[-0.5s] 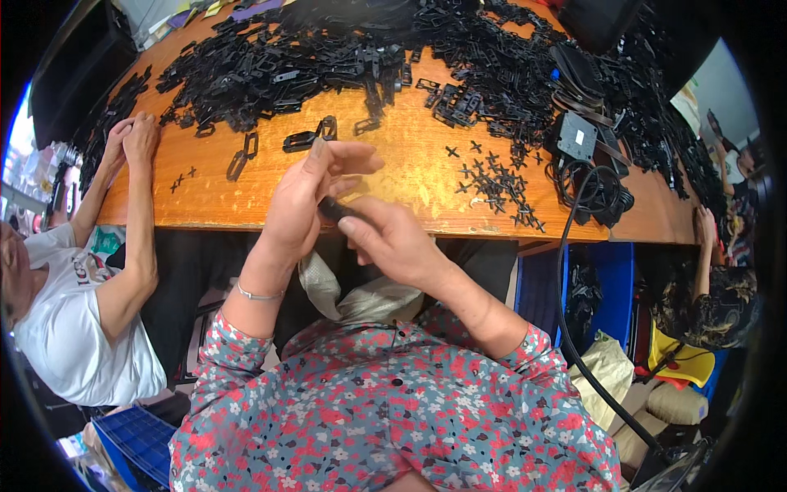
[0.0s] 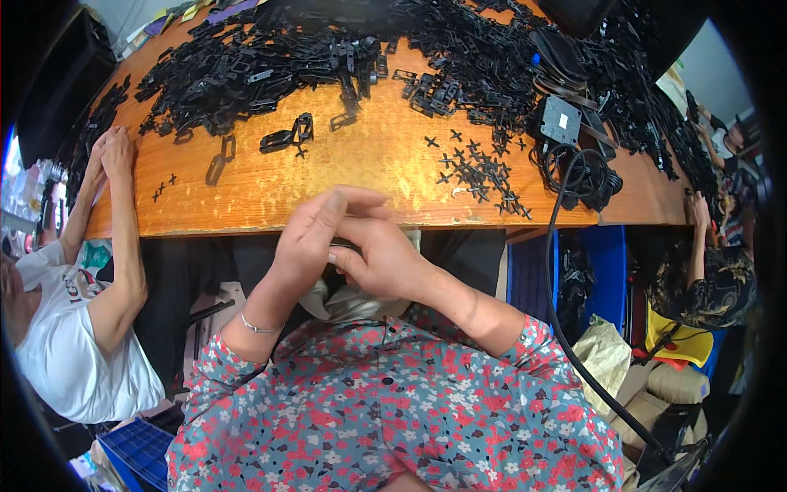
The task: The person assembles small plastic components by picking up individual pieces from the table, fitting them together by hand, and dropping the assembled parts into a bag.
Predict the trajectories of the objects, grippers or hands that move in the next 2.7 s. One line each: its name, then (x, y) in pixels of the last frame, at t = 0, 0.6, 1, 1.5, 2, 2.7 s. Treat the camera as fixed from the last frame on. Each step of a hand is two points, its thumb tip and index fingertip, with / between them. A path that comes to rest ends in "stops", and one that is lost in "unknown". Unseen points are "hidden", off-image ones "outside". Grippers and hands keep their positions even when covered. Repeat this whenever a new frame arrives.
assembled black plastic clip: (343, 245) (327, 259) hidden hidden hidden hidden
black rectangular plastic buckle piece: (343, 121) (343, 121) (343, 121) (346, 125) (352, 154) (349, 149)
black plastic loop frame: (303, 127) (303, 127) (303, 127) (308, 121) (313, 127) (320, 136)
left hand: (343, 196)/(378, 205) (310, 204)/(332, 207) (295, 193)/(300, 187) (315, 130)/(301, 119) (302, 141)/(302, 122) (311, 133)/(320, 123)
right hand: (329, 259)/(327, 245) (332, 273)/(319, 256) (348, 242)/(352, 225) (357, 126)/(360, 120) (360, 160)/(371, 156) (362, 147)/(365, 143)

